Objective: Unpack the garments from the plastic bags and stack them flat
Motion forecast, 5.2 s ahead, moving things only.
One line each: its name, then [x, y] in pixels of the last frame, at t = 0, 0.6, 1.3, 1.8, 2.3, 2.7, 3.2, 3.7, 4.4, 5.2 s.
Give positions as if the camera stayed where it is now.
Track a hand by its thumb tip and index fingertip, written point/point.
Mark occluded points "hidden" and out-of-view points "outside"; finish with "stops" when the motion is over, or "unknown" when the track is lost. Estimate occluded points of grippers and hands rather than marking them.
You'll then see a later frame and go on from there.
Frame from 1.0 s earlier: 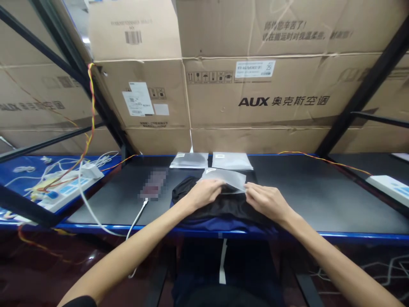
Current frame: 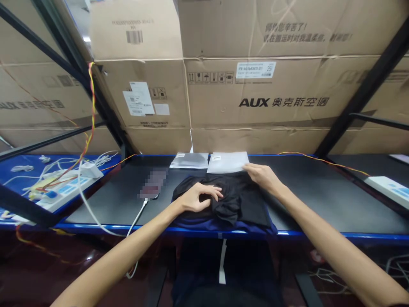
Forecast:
black garment: [227, 202] [230, 192] [233, 190] [236, 189] [242, 192] [241, 192] [231, 190] [230, 191] [223, 191] [223, 192]
left hand: [208, 202]/[219, 203] [215, 189]/[222, 185] [207, 191]/[229, 187] [224, 188]/[227, 183] [247, 204]/[249, 194] [245, 194]/[245, 190] [213, 181]/[216, 177] [220, 185]/[215, 185] [188, 177]/[186, 184] [198, 187]/[198, 183]
right hand: [249, 170]/[241, 169] [251, 173]/[243, 168] [256, 192]/[248, 184] [255, 192]/[248, 185] [261, 186]/[254, 183] [255, 196]/[249, 186] [255, 200]/[249, 187] [256, 200]/[249, 187] [257, 200]/[249, 188] [256, 202]/[251, 196]

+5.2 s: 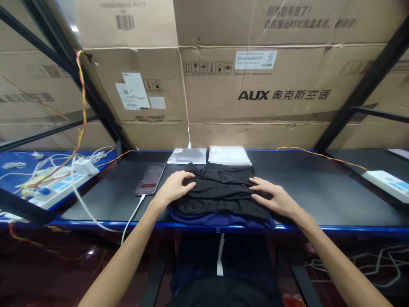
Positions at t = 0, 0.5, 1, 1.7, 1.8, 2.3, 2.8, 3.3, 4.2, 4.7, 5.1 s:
black garment: [220, 188] [221, 189] [223, 194] [225, 187] [225, 187] [224, 189] [216, 200] stops
translucent plastic bag: [187, 156] [187, 156] [187, 156] [187, 156] [187, 156] [187, 156] [187, 156] [187, 156] [188, 154] [212, 165] [222, 173]
black garment: [189, 155] [189, 155] [189, 155] [189, 155] [189, 155] [189, 155] [189, 155] [189, 155] [191, 153] [217, 164] [225, 171]
left hand: [195, 183]/[196, 178] [183, 203]/[188, 204] [198, 182]/[203, 182] [211, 160]/[211, 159] [212, 161]/[211, 161] [209, 166]/[210, 161] [217, 195]/[219, 178] [217, 196]/[219, 178] [191, 160]/[197, 153] [217, 171]/[225, 159] [225, 186]/[228, 177]
right hand: [254, 197]/[249, 191] [271, 208]/[266, 210] [261, 186]/[255, 186] [249, 172]/[255, 169] [248, 174]/[253, 170] [247, 183]/[249, 175] [231, 196]/[228, 179] [234, 197]/[229, 178] unknown

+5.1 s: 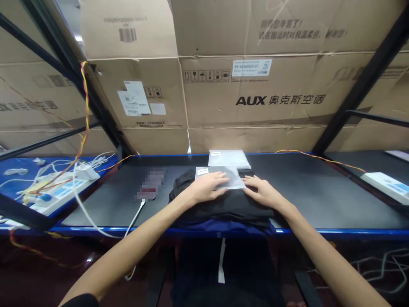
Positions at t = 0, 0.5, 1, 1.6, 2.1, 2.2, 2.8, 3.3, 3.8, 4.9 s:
translucent plastic bag: [220, 177] [218, 178] [223, 177] [226, 177] [215, 177] [214, 177] [213, 179] [218, 180] [221, 178] [228, 159]
black garment: [224, 176] [219, 177] [224, 176] [227, 176] [216, 177] [216, 177] [215, 180] [218, 184] [223, 203] [224, 201]
left hand: [224, 190]/[228, 181] [193, 188]/[199, 187] [204, 189]/[207, 189] [208, 188]/[211, 190] [189, 181]/[195, 184] [187, 180]/[193, 183] [208, 193]/[215, 188] [212, 188]/[219, 183] [196, 201]/[215, 202] [196, 202]/[215, 203]
right hand: [244, 189]/[236, 185] [253, 183]/[242, 181] [225, 194]/[219, 193] [223, 190]/[221, 192] [244, 185]/[240, 187] [245, 187]/[241, 189] [237, 195]/[236, 198] [238, 196]/[242, 202] [245, 190]/[245, 193] [247, 165]/[244, 164]

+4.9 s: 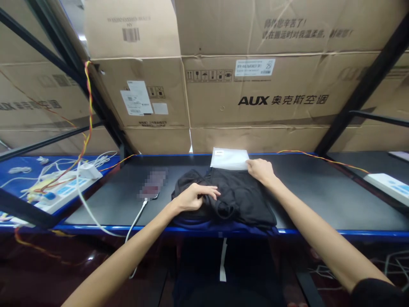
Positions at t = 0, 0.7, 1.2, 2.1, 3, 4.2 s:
black garment: [227, 201] [239, 194] [235, 191] [248, 190] [232, 189] [218, 191]
left hand: [198, 201]/[217, 202] [236, 193]/[237, 189] [213, 195]/[236, 190] [247, 198]/[247, 190] [218, 181]/[220, 172] [186, 171]/[184, 178]
right hand: [249, 165]/[246, 164] [256, 187]/[244, 178] [257, 191]/[248, 184] [268, 181]/[260, 176] [259, 197]/[251, 188] [259, 197]/[252, 188]

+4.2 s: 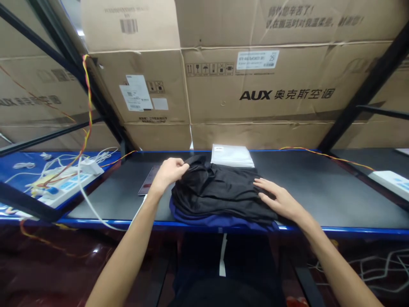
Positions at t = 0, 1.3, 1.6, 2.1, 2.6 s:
black garment: [219, 187] [222, 185] [223, 191] [226, 191] [227, 188]
left hand: [186, 167]/[184, 174] [184, 192]/[191, 194] [180, 200]/[190, 206] [208, 178]/[217, 173] [214, 164]/[215, 160]
right hand: [260, 194]/[252, 185] [269, 199]/[262, 197] [267, 221]/[258, 219] [265, 190]/[258, 185] [259, 171]/[259, 171]

